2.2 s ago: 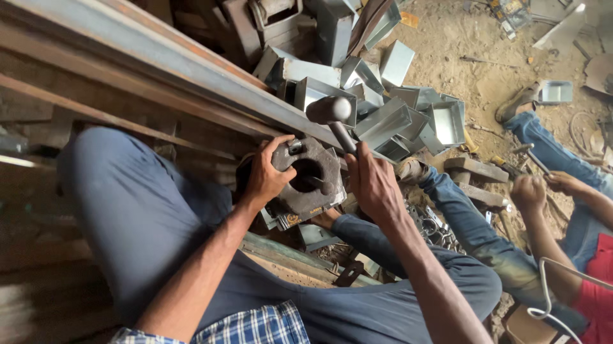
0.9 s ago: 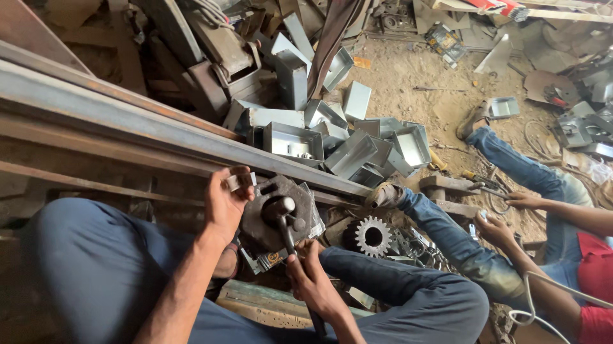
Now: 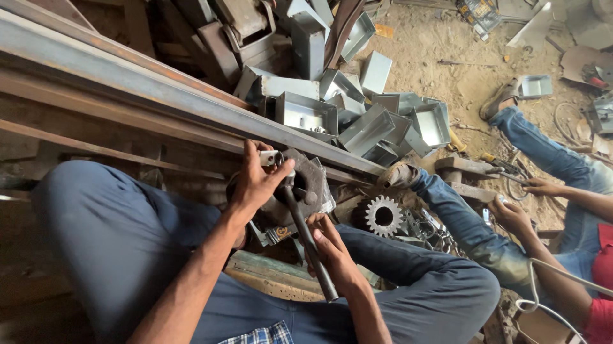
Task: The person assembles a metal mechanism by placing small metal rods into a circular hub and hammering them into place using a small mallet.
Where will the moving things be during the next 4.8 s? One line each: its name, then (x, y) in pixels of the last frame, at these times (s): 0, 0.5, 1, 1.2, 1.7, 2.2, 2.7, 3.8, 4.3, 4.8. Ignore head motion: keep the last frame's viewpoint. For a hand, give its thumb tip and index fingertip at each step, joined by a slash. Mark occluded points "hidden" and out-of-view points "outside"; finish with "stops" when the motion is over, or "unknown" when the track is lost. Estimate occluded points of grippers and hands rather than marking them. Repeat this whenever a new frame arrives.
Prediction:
ball-peen hammer with metal handle: (302, 227) (304, 231) (306, 229) (306, 229) (306, 229) (306, 229) (306, 229) (300, 213) (324, 206) (345, 185)
small metal bracket with hole: (270, 159) (278, 158) (279, 151) (293, 159) (306, 162) (276, 141) (275, 140) (274, 141) (261, 153) (263, 170)
small metal bracket with hole: hidden hidden hidden hidden hidden (317, 162) (307, 161) stops
left hand: (291, 164)/(269, 150) (292, 160)/(283, 143) (279, 150)/(278, 138) (296, 165)/(294, 155) (309, 173)/(306, 165) (284, 151)/(279, 140) (283, 149)/(276, 140) (284, 148)/(268, 125) (265, 153)/(261, 149) (263, 171)/(257, 165)
right hand: (314, 231)/(309, 224) (312, 233)/(309, 225) (329, 221)/(311, 233) (347, 203)/(339, 208) (313, 162)/(315, 158) (316, 161)/(317, 156) (308, 160)/(310, 153) (299, 239)/(311, 204) (316, 232)/(325, 199) (347, 207)/(348, 175)

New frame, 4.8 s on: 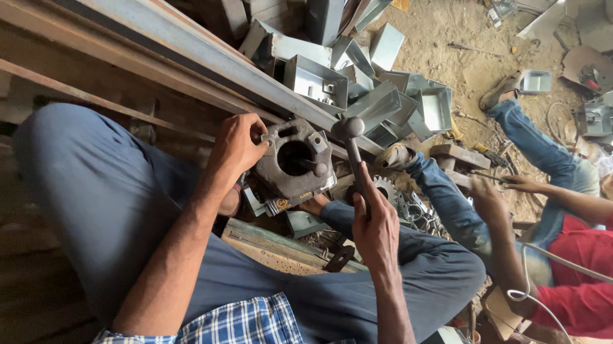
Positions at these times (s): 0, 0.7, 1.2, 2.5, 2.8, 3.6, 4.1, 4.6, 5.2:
ball-peen hammer with metal handle: (357, 170) (341, 163) (335, 164) (309, 198) stops
small metal bracket with hole: (268, 140) (268, 138) (268, 137) (263, 138) (264, 138) (254, 117) (254, 111) (276, 116) (303, 129)
small metal bracket with hole: (317, 143) (317, 143) (317, 143) (317, 143) (336, 142) (509, 240) hidden hidden hidden
left hand: (268, 141)/(263, 133) (267, 140)/(261, 131) (269, 140)/(260, 131) (265, 140)/(261, 127) (266, 140)/(263, 125) (258, 121)/(257, 117) (262, 119)/(267, 106) (286, 135)/(287, 112) (316, 146)/(313, 120)
right hand: (359, 193)/(366, 160) (346, 190)/(349, 156) (341, 197)/(341, 162) (340, 145)/(339, 137) (319, 141)/(326, 134) (498, 235)/(498, 234) (448, 242)/(454, 242) (441, 237)/(449, 235) (564, 213)/(560, 206)

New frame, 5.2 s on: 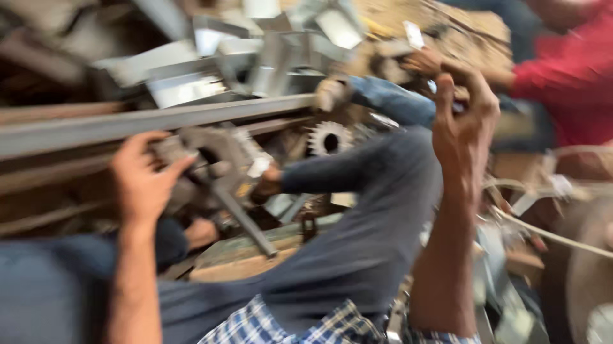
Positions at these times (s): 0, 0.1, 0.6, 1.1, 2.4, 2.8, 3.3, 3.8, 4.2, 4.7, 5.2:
ball-peen hammer with metal handle: (233, 208) (233, 208) (215, 201) (214, 190) (195, 187) (197, 181) (216, 204) (230, 211) stops
small metal bracket with hole: (172, 151) (165, 161) (153, 170) (164, 177) (171, 183) (161, 183) (132, 183) (259, 164) (484, 138) hidden hidden
left hand: (191, 160)/(170, 139) (183, 165)/(157, 147) (170, 173)/(145, 159) (174, 198)/(144, 166) (126, 185)/(126, 173) (161, 185)/(147, 177) (145, 179)/(139, 166) (191, 185)/(191, 171) (147, 153)/(143, 144) (158, 158)/(152, 148) (208, 167)/(193, 149)
right hand: (446, 82)/(446, 74) (355, 103)/(354, 100) (220, 223)/(228, 209) (217, 217)/(219, 194) (212, 226)/(185, 193) (205, 225)/(181, 191) (200, 225)/(199, 192) (264, 176)/(250, 168) (473, 135)/(479, 131) (440, 159)/(461, 144) (340, 145)/(342, 122)

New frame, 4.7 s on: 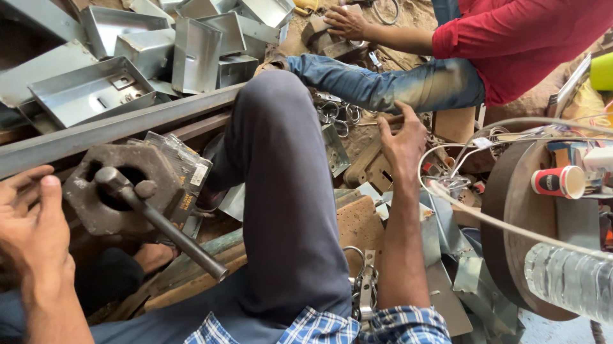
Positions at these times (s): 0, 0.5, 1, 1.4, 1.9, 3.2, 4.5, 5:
heavy hexagonal metal hub: (124, 189) (124, 189) (119, 184) (102, 176) (101, 171) (94, 185) (8, 224) (8, 224)
small flat metal bracket: hidden hidden hidden hidden hidden (116, 93) (180, 157) (167, 152)
left hand: (53, 181)/(41, 170) (130, 177)/(107, 161) (77, 175)/(67, 160) (68, 173)/(48, 159) (64, 161)/(58, 155) (71, 171)/(63, 167) (61, 205)/(41, 173) (45, 196)/(47, 197)
right hand: (381, 119)/(398, 99) (263, 126)/(263, 99) (136, 168)/(133, 141) (129, 152)/(129, 131) (149, 138)/(143, 134) (114, 77)/(133, 82) (192, 157)/(193, 142) (178, 150)/(177, 136)

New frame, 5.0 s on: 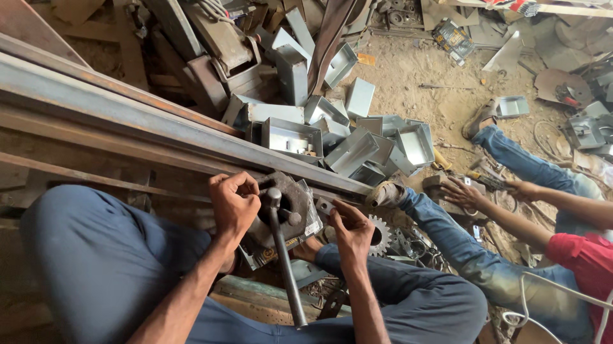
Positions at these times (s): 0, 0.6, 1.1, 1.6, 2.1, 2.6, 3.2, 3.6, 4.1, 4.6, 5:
small flat metal bracket: (325, 207) (302, 209) (260, 189) (260, 188) (262, 187) (265, 185) (265, 185) (265, 185) hidden hidden hidden
left hand: (251, 193)/(255, 195) (306, 221)/(312, 201) (271, 189)/(268, 182) (269, 186)/(268, 178) (267, 189)/(267, 180) (220, 190)/(224, 186) (182, 229)/(179, 224) (186, 220)/(182, 219) (271, 200)/(276, 185) (259, 197)/(272, 183) (262, 198)/(271, 179)
right hand: (332, 211)/(335, 201) (313, 214)/(316, 201) (285, 237)/(291, 202) (291, 230)/(291, 209) (290, 231)/(290, 208) (291, 230)/(292, 208) (292, 229)/(293, 207) (292, 229)/(293, 204) (295, 229)/(292, 208) stops

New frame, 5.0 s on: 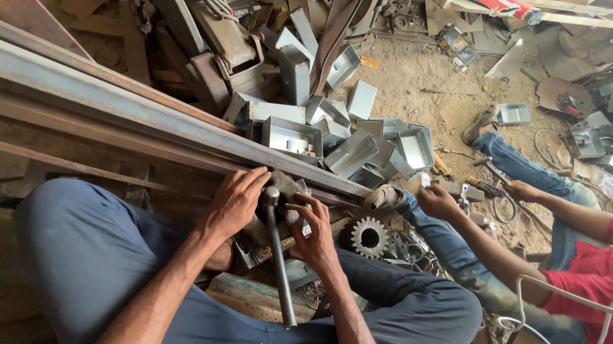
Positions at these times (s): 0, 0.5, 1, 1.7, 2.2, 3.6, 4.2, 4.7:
round-headed steel punch rod: (289, 215) (289, 215) (289, 215) (289, 215) (289, 215) (289, 215) (291, 213) (306, 215)
right hand: (291, 225)/(287, 205) (291, 224)/(287, 204) (291, 224)/(287, 205) (292, 224)/(286, 204) (290, 223)/(285, 203) (290, 222)/(285, 203) (290, 218)/(288, 205) (308, 221)/(312, 210)

